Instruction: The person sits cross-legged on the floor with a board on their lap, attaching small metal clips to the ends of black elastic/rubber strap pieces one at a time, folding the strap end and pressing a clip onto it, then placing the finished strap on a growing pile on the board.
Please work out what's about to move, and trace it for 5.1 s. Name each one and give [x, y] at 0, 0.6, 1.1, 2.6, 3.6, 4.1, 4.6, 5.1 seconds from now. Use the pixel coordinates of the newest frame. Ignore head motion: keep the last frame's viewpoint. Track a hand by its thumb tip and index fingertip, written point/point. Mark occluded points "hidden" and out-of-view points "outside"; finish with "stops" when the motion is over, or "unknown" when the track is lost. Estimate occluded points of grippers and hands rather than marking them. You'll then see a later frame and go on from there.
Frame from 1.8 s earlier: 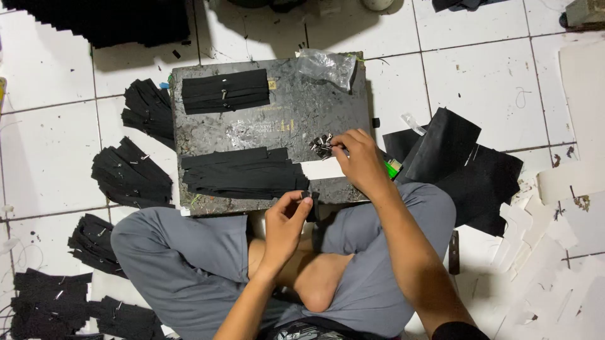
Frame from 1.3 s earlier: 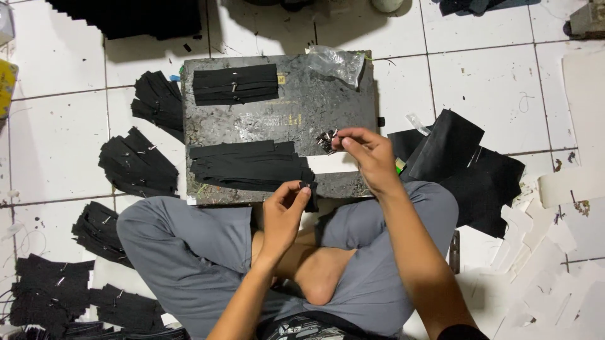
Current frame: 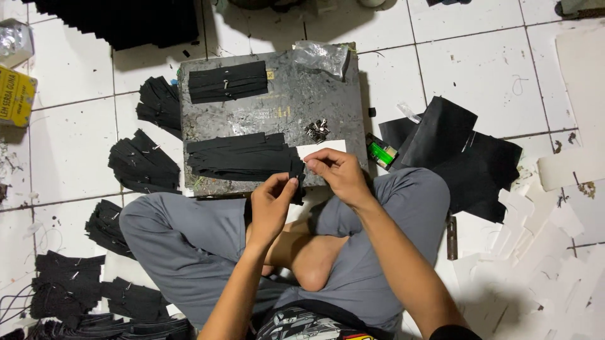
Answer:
small metal zipper slider: [304, 162] [304, 167] [304, 172] [299, 174] [294, 176] [295, 174] [296, 172] hidden
right hand: [308, 163]/[305, 160] [306, 169]/[306, 162] [308, 173]/[309, 166] [302, 173]/[300, 168] [301, 172]/[296, 174] [301, 173]/[298, 169] [302, 171]/[298, 166] [302, 179]/[300, 178]

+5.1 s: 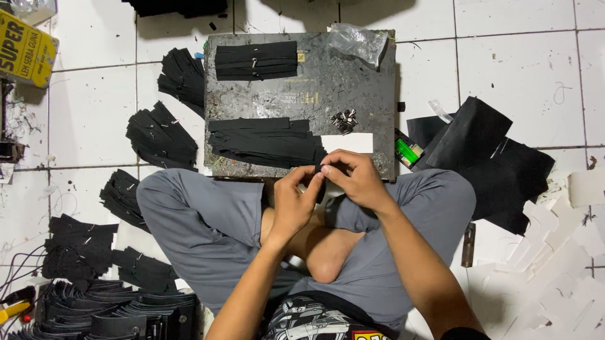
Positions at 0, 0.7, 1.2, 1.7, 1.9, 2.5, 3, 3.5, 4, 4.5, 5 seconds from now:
black zipper strip: [319, 173] [318, 173] [318, 173] [317, 172] [316, 171] [317, 173] [306, 169] stops
left hand: [320, 176]/[321, 173] [320, 175]/[321, 172] [319, 173]/[320, 171] [319, 173]/[320, 171] [319, 171]/[319, 171] [308, 169]/[311, 162] [286, 157]/[289, 155] [288, 158]/[286, 156] [290, 162]/[290, 160] [295, 166]/[295, 166] [285, 163]/[286, 167]

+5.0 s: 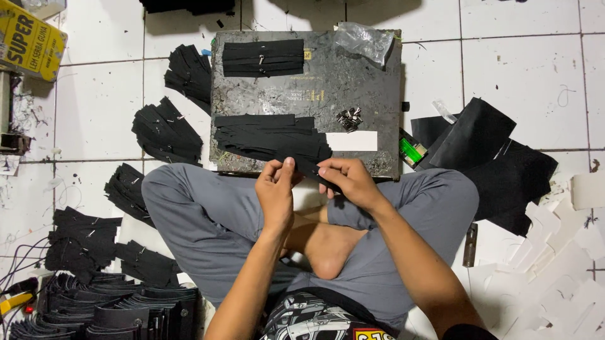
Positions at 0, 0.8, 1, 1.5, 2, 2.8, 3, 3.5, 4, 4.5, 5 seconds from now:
black zipper strip: [309, 170] [306, 169] [304, 168] [290, 154] [280, 138] [256, 59] [257, 57] [257, 64] stops
small metal zipper slider: [314, 171] [309, 170] [306, 169] [291, 155] [282, 139] [259, 63] [260, 64] [258, 65] [258, 65] [258, 65] hidden
left hand: [289, 160]/[290, 165] [288, 163]/[291, 170] [279, 162]/[281, 167] [257, 153]/[262, 158] [248, 143]/[246, 144] [234, 77]/[221, 64] [235, 73]/[225, 63] [213, 71]/[210, 63] [222, 97]/[221, 87] [271, 146]/[274, 143] [289, 145]/[294, 146]
right hand: [323, 172]/[316, 173] [317, 177]/[314, 174] [320, 172]/[313, 171] [334, 158]/[333, 139] [334, 134]/[339, 121] [310, 63]/[310, 50] [310, 64]/[310, 54] [322, 71]/[319, 60] [307, 149]/[308, 138] [302, 140]/[303, 128] [306, 159]/[304, 161]

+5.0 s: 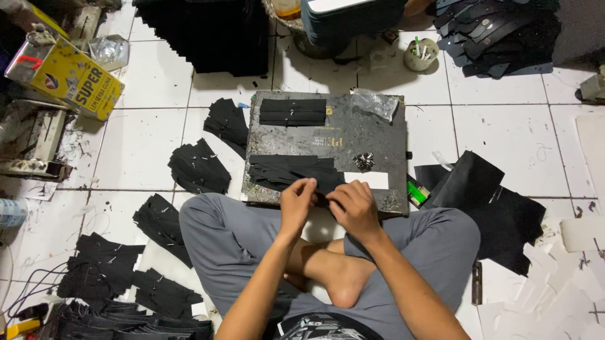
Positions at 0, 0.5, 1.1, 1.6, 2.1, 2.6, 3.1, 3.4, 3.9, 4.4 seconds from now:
black zipper strip: [320, 195] [338, 213] [339, 198] [336, 190] [336, 196] [325, 197] [333, 189] [339, 188] [340, 190] [339, 196]
small metal zipper slider: hidden hidden hidden hidden hidden [364, 156] [362, 172] [358, 178] [350, 184] [342, 190]
left hand: [313, 183]/[316, 185] [338, 211]/[340, 214] [337, 193]/[338, 195] [337, 193]/[338, 189] [334, 197]/[336, 195] [324, 198]/[326, 196] [334, 189]/[336, 188] [339, 188]/[339, 188] [339, 192]/[340, 191] [336, 197]/[335, 195]
right hand: [330, 195]/[328, 197] [347, 191]/[346, 185] [343, 197]/[342, 189] [344, 189]/[342, 186] [360, 164]/[363, 156] [369, 159]/[366, 154] [366, 173]/[362, 167] [361, 178]/[359, 171] [354, 181]/[349, 177] [346, 190]/[343, 184]

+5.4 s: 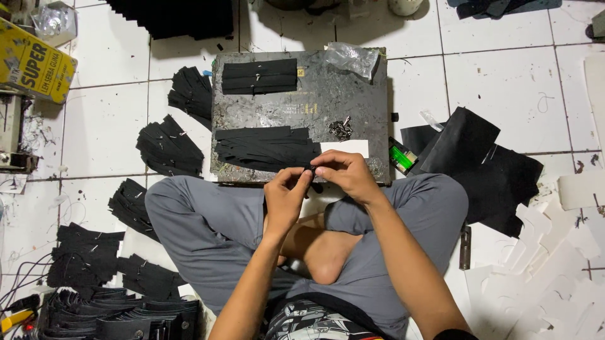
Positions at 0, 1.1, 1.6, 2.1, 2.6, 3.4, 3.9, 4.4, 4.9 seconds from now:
black zipper strip: [313, 174] [315, 180] [319, 185] [316, 176] [313, 173] [314, 175] [313, 173] stops

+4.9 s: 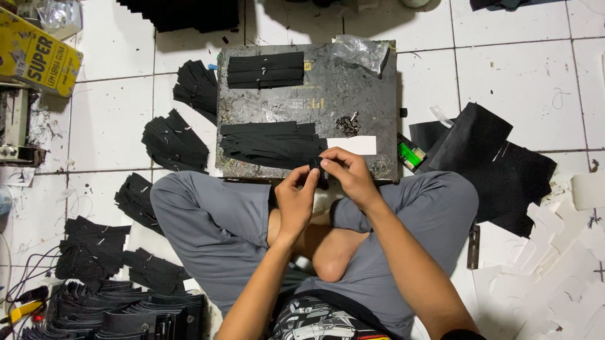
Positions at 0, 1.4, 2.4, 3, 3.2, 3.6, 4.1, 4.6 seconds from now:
small metal zipper slider: [320, 161] [336, 144] [327, 155] [328, 154] [329, 154] [329, 153] [331, 155] [321, 162]
right hand: [322, 163]/[319, 166] [337, 147]/[333, 136] [331, 155]/[329, 145] [333, 153]/[329, 147] [333, 152]/[326, 147] [335, 151]/[332, 147] [336, 154]/[333, 148] [324, 163]/[323, 156]

